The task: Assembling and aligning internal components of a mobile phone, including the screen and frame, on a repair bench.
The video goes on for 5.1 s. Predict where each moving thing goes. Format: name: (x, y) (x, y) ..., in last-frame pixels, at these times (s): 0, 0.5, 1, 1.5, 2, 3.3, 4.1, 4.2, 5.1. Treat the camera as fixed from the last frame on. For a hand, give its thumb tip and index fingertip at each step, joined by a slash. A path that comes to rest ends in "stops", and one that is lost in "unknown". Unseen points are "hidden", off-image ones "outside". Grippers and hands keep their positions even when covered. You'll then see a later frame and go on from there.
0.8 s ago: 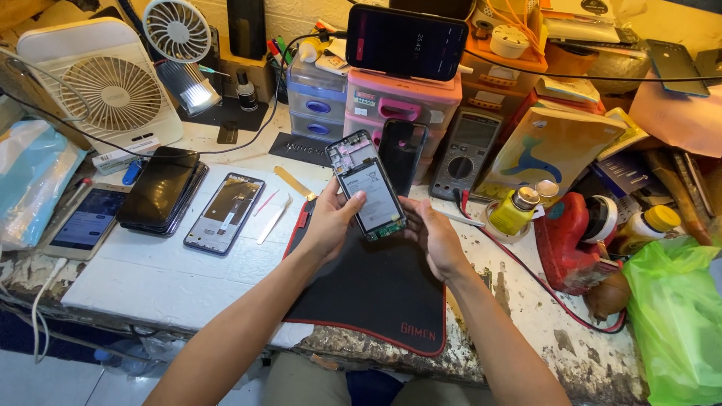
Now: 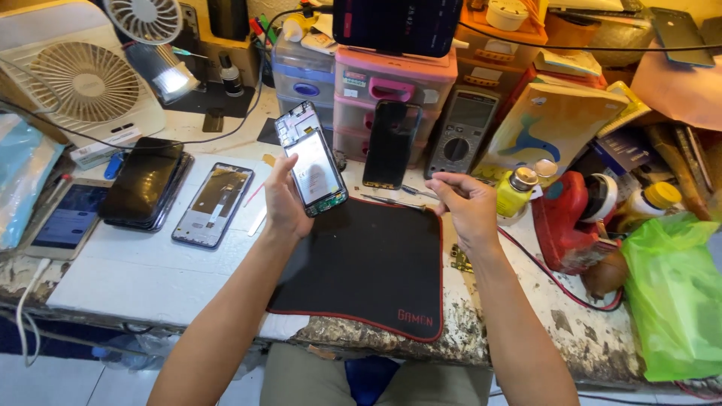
opened phone with exposed battery: (311, 160) (331, 175) (330, 173) (330, 173) (328, 173) (330, 172) (330, 174) (334, 176) (349, 187)
green circuit board: (464, 259) (464, 259) (469, 259) (465, 258) (433, 230) (440, 195) (436, 194) (437, 195) (525, 261)
left hand: (295, 156)/(303, 145) (326, 168)/(321, 156) (325, 169)/(320, 156) (326, 169)/(320, 156) (325, 170)/(320, 155) (326, 168)/(320, 156) (328, 169)/(322, 156) (332, 172)/(325, 158) (350, 185)/(343, 164)
right hand: (433, 180)/(435, 173) (458, 216)/(458, 223) (465, 271)/(466, 247) (465, 260)/(464, 246) (439, 230)/(432, 214) (447, 196)/(450, 183) (445, 196)/(449, 183) (445, 196)/(449, 184) (527, 234)/(531, 243)

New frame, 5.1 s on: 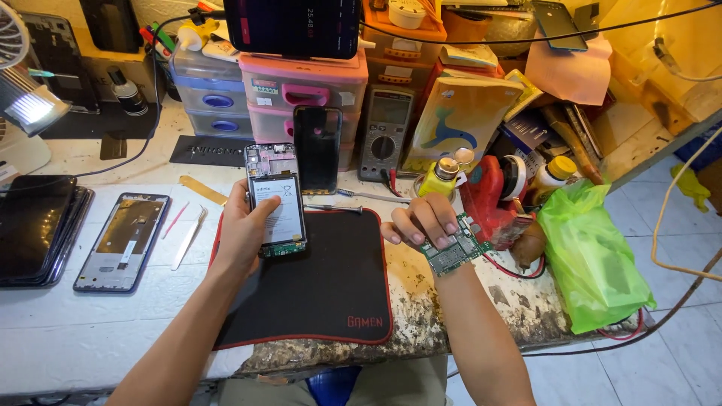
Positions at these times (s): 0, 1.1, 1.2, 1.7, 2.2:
opened phone with exposed battery: (275, 201) (289, 206) (290, 208) (299, 213) (284, 208)
green circuit board: (453, 247) (362, 184) (365, 183) (312, 134) (363, 150)
left hand: (276, 198)/(266, 177) (286, 208)/(276, 185) (288, 207)/(280, 187) (290, 206)/(285, 191) (282, 200)/(276, 182)
right hand: (450, 222)/(455, 230) (371, 186)/(369, 172) (373, 183)/(377, 163) (332, 139)/(338, 115) (363, 163)/(396, 138)

